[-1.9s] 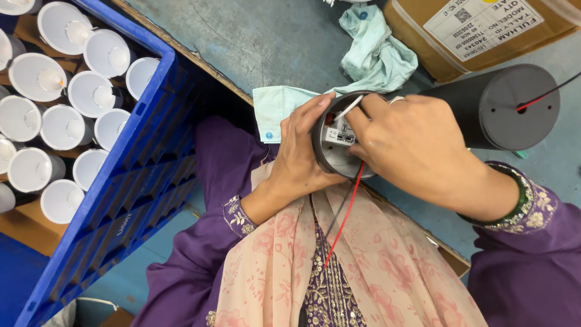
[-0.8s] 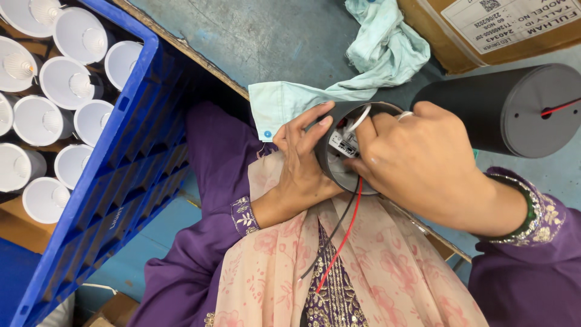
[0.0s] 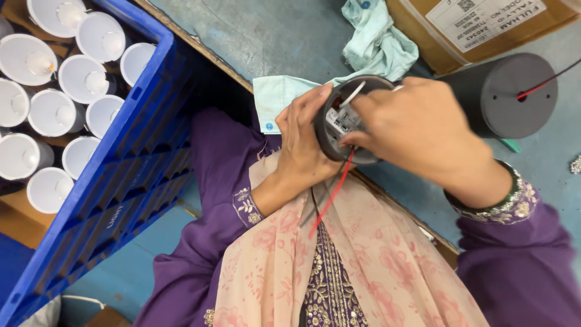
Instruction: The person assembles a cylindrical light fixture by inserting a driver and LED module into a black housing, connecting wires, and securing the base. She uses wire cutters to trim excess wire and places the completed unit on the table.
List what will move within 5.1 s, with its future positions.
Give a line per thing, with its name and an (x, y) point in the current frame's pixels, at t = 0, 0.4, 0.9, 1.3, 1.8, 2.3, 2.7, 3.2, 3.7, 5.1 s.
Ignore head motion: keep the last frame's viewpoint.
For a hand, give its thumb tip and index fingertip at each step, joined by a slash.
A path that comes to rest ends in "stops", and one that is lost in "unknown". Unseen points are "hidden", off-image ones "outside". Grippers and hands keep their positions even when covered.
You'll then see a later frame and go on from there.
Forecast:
black cylindrical housing: (356, 121) (340, 106) (345, 107) (345, 107) (345, 107) (353, 105) (353, 105) (354, 103) (352, 102) (347, 102)
white LED driver with wires: (343, 121) (336, 111) (339, 114) (339, 114) (339, 114) (345, 112) (344, 112) (345, 111) (342, 111) (339, 113)
green-handled wire cutters: (509, 144) (509, 144) (509, 144) (487, 180) outside hidden hidden hidden hidden hidden
left hand: (357, 148)/(322, 92) (330, 154)/(307, 61) (234, 126)/(224, 106) (236, 113)/(231, 96) (315, 150)/(288, 74) (356, 149)/(329, 62) (354, 152)/(328, 66) (355, 149)/(330, 63) (351, 147)/(323, 62) (331, 160)/(315, 82)
right hand: (347, 144)/(367, 111) outside/(578, 142) (462, 130)/(496, 119) (452, 163)/(486, 140) (580, 174)/outside (423, 110)/(438, 101) (414, 126)/(417, 115) (444, 131)/(450, 115) (438, 151)/(451, 144) (418, 116)/(421, 106)

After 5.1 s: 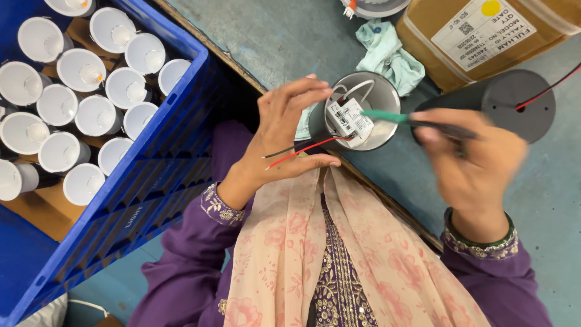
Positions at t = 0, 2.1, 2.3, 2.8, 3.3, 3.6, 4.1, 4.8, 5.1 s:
black cylindrical housing: (358, 112) (364, 120) (364, 120) (364, 120) (351, 120) (346, 127) (346, 117) (350, 124) (344, 132)
white LED driver with wires: (350, 120) hidden (351, 128) (345, 129) (335, 134) (327, 143) (335, 125) (340, 135) (332, 144)
green-handled wire cutters: (413, 123) (551, 185) (549, 169) (531, 157) stops
left hand: (341, 166)/(328, 92) (346, 126)/(351, 122) (356, 100)/(369, 87) (339, 128)/(351, 82) (330, 134)/(332, 93) (324, 137)/(325, 100) (325, 122)/(325, 77) (314, 167)/(322, 144) (322, 184)/(316, 169)
right hand: (424, 126)/(427, 117) outside/(563, 193) (546, 164)/(541, 175) (473, 169)/(489, 149) (315, 171)/(376, 93) (305, 166)/(371, 101) (313, 157)/(373, 90) (312, 159)/(373, 99) (317, 156)/(373, 109)

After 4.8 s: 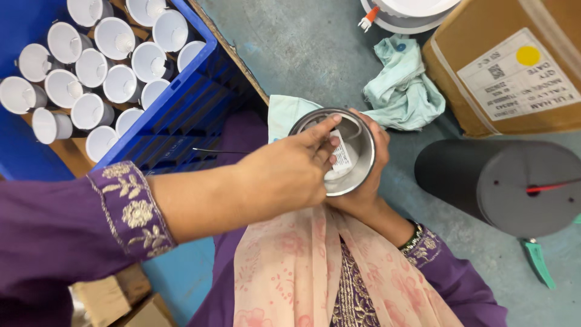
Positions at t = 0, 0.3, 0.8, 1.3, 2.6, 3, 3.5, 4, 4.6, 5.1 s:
black cylindrical housing: (338, 153) (331, 159) (351, 141) (331, 145) (351, 139) (343, 137) (346, 135) (347, 142) (349, 135) (341, 139)
white LED driver with wires: (340, 154) (330, 162) (347, 150) (342, 150) hidden (347, 147) (348, 146) (341, 150) hidden hidden
round black end cap: hidden hidden hidden hidden (250, 9) (264, 130) (263, 131) (307, 135) (342, 139) (338, 139)
left hand: (301, 183)/(317, 160) (303, 203)/(304, 185) (316, 173)/(348, 148) outside outside (215, 139)/(288, 93) (245, 178)/(256, 82) (307, 175)/(269, 58) (341, 175)/(375, 122) (339, 183)/(374, 134)
right hand: (305, 172)/(376, 128) (310, 170)/(374, 138) (319, 177)/(394, 117) (321, 170)/(319, 143) (301, 163)/(300, 155) (316, 147)/(320, 142) (319, 143)/(322, 136) (373, 161)/(403, 126) (323, 162)/(386, 113) (323, 164)/(379, 119)

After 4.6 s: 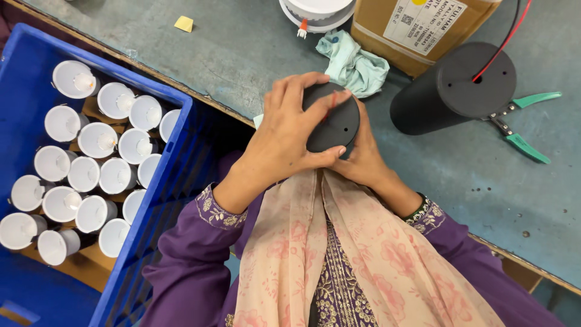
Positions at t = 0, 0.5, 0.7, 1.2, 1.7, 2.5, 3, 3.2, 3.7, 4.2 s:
black cylindrical housing: (329, 125) (324, 129) (327, 125) (320, 150) (326, 161) (315, 157) (303, 157) (305, 157) (324, 156) (331, 159)
round black end cap: (327, 120) (324, 122) (326, 118) (268, 155) (265, 159) (259, 162) (250, 166) (253, 161) (267, 161) (283, 160)
left hand: (339, 150)/(345, 92) (341, 158)/(349, 102) (349, 148)/(354, 98) (259, 139)/(273, 120) (258, 142)/(277, 122) (250, 149)/(264, 128) (242, 154)/(254, 133) (238, 157)/(247, 134) (258, 147)/(272, 129) (281, 172)/(279, 132)
right hand: (319, 157)/(348, 94) (320, 161)/(345, 103) (320, 158)/(351, 97) (340, 182)/(370, 111) (342, 197)/(371, 135) (336, 191)/(366, 112) (332, 173)/(346, 112) (336, 164)/(341, 114) (350, 178)/(358, 119) (374, 122)/(349, 132)

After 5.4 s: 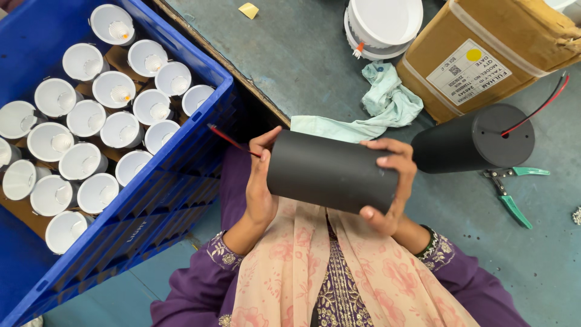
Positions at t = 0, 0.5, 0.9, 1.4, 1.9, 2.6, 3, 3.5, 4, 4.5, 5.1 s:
black cylindrical housing: (332, 172) (331, 190) (337, 176) (327, 187) (327, 178) (345, 195) (344, 188) (343, 198) (350, 130) (329, 158) (323, 186)
round black end cap: (273, 162) (288, 189) (278, 155) (274, 165) (269, 165) (272, 180) (272, 179) (266, 189) (307, 109) (279, 143) (274, 167)
left hand: (263, 151)/(279, 131) (304, 216)/(311, 177) (263, 149)/(288, 133) (264, 152)/(287, 145) (257, 157)/(280, 136) (263, 182)/(278, 148) (261, 184)/(273, 149) (253, 194)/(266, 152) (256, 142)/(272, 130) (269, 141)/(286, 133) (266, 155)/(287, 146)
right hand: (362, 206)/(380, 157) (369, 161)/(343, 166) (362, 224)/(384, 182) (342, 232)/(354, 205) (349, 220)/(371, 176) (379, 240)/(402, 188) (384, 230)/(401, 172) (384, 237)/(400, 174) (363, 161)/(394, 125) (352, 193)/(376, 153) (342, 226)/(359, 197)

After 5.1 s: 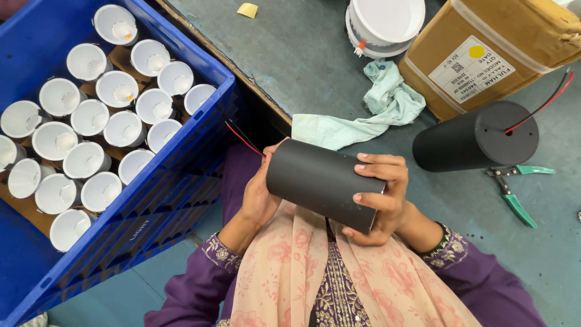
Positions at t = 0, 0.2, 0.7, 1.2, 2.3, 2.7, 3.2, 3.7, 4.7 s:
black cylindrical housing: (325, 185) (330, 188) (333, 193) (344, 164) (309, 191) (258, 155) (263, 72) (301, 65) (308, 67)
round black end cap: (275, 165) (275, 169) (266, 184) (303, 154) (261, 197) (201, 169) (234, 90) (301, 64) (309, 62)
left hand: (267, 154)/(288, 145) (267, 162)/(285, 148) (256, 180)/(270, 152) (292, 218)/(262, 130) (293, 230)/(255, 156) (237, 191)/(197, 138) (265, 119)/(229, 47) (306, 100)/(313, 27) (310, 100)/(319, 33)
right hand: (343, 225)/(360, 196) (349, 234)/(369, 200) (368, 235)/(387, 183) (404, 164)/(372, 141) (366, 155)/(326, 143) (352, 134)/(349, 129) (350, 169)/(348, 168) (340, 168)/(342, 164) (330, 118)/(334, 116)

